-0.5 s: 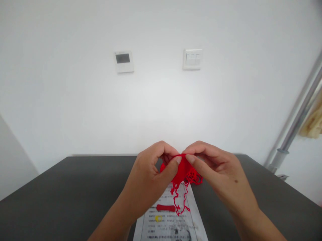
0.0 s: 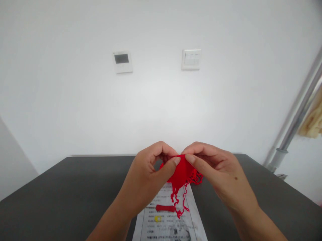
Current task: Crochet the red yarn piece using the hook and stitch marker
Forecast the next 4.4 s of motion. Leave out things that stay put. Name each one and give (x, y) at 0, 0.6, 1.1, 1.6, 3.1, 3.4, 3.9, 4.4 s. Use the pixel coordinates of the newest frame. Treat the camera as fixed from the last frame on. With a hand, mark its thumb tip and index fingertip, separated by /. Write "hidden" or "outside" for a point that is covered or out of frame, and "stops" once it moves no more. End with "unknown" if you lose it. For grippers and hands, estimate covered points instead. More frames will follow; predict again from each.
red crocheted piece: (181, 171) (181, 171) (180, 169) (180, 169) (178, 164) stops

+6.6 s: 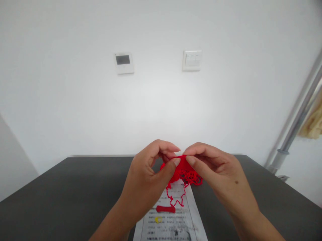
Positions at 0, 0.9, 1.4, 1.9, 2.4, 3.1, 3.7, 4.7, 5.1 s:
red crocheted piece: (180, 167) (181, 167) (183, 169) (184, 169) (184, 169) (185, 170) (185, 172) stops
left hand: (174, 158)/(178, 153) (174, 157)/(179, 151) (174, 158)/(178, 165) (175, 158)/(179, 165) (175, 157)/(180, 164) (177, 157)/(180, 165) (176, 158)/(177, 164) stops

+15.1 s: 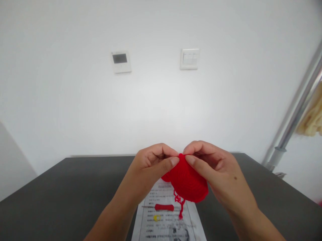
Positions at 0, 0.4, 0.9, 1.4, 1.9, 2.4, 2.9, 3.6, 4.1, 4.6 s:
red crocheted piece: (188, 179) (187, 179) (185, 178) (185, 177) (186, 178) (184, 177) (179, 171) (162, 158) hidden hidden
red-handled crochet hook: (164, 208) (164, 208) (164, 208) (164, 208) (164, 208) (164, 208) (164, 208) (164, 208) (169, 210) (183, 176)
left hand: (180, 158)/(179, 162) (181, 157)/(179, 163) (179, 153)/(176, 158) (177, 150)/(174, 157) (180, 152)/(178, 158) (178, 151)/(176, 156) (175, 145)/(174, 151) (159, 153)/(160, 152) unknown
right hand: (183, 155)/(183, 159) (183, 155)/(184, 160) (181, 157)/(182, 161) (183, 155)/(183, 160) (180, 158)/(183, 162) (183, 156)/(183, 163) (181, 155)/(180, 159) (178, 162)/(177, 164) (169, 212)/(164, 215) (180, 174)/(183, 181)

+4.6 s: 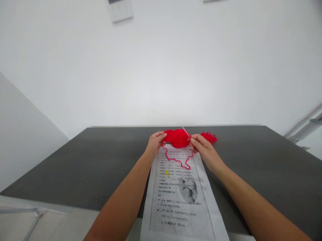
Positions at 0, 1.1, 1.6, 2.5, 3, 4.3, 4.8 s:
red-handled crochet hook: (192, 140) (205, 135) (206, 134) (208, 134) (209, 134) (207, 142) (206, 140)
right hand: (188, 138)/(192, 145) (211, 125)/(204, 135) (211, 126)/(203, 135) (214, 126)/(204, 134) (214, 125)/(205, 135) (193, 136)/(193, 141) (194, 138)/(192, 141)

